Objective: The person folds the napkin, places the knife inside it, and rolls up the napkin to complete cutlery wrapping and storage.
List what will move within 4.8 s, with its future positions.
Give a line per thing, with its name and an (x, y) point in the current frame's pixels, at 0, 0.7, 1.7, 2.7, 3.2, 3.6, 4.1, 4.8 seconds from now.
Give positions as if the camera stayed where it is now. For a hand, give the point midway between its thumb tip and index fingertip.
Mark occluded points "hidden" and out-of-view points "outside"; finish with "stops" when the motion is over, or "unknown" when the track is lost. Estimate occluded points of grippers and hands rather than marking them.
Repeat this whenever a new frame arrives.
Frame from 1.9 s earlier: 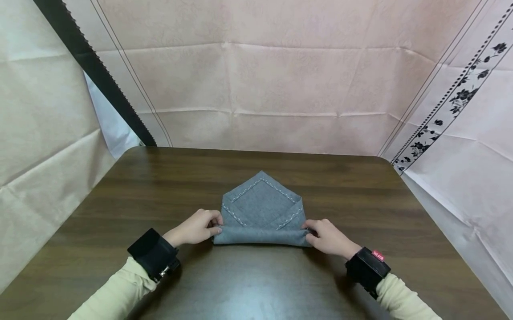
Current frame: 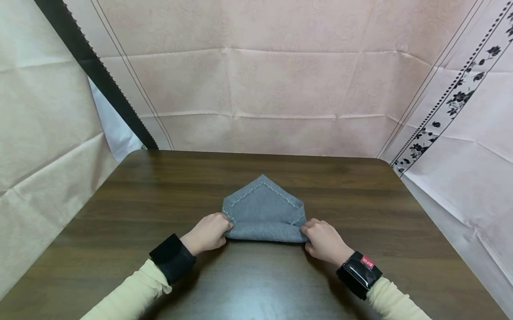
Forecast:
gray cloth napkin: (264, 218) (264, 220) (264, 215) (265, 222) (266, 229) (266, 227) stops
left hand: (220, 236) (222, 224) unknown
right hand: (303, 238) (307, 230) (303, 218) (304, 234) (308, 235) (309, 224) (308, 221) (297, 229)

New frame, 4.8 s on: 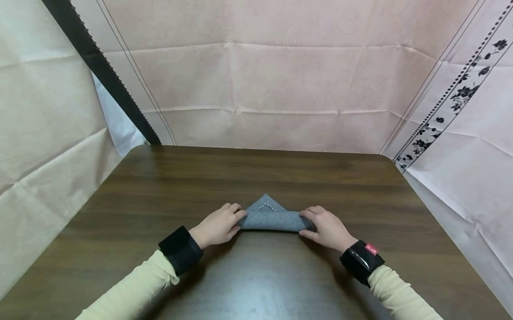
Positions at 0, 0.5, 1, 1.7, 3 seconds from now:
gray cloth napkin: (269, 219) (270, 224) (269, 236) (267, 221) (268, 194)
left hand: (241, 222) (238, 224) (234, 231) (234, 211) (257, 194)
right hand: (298, 224) (299, 231) (301, 237) (300, 210) (278, 196)

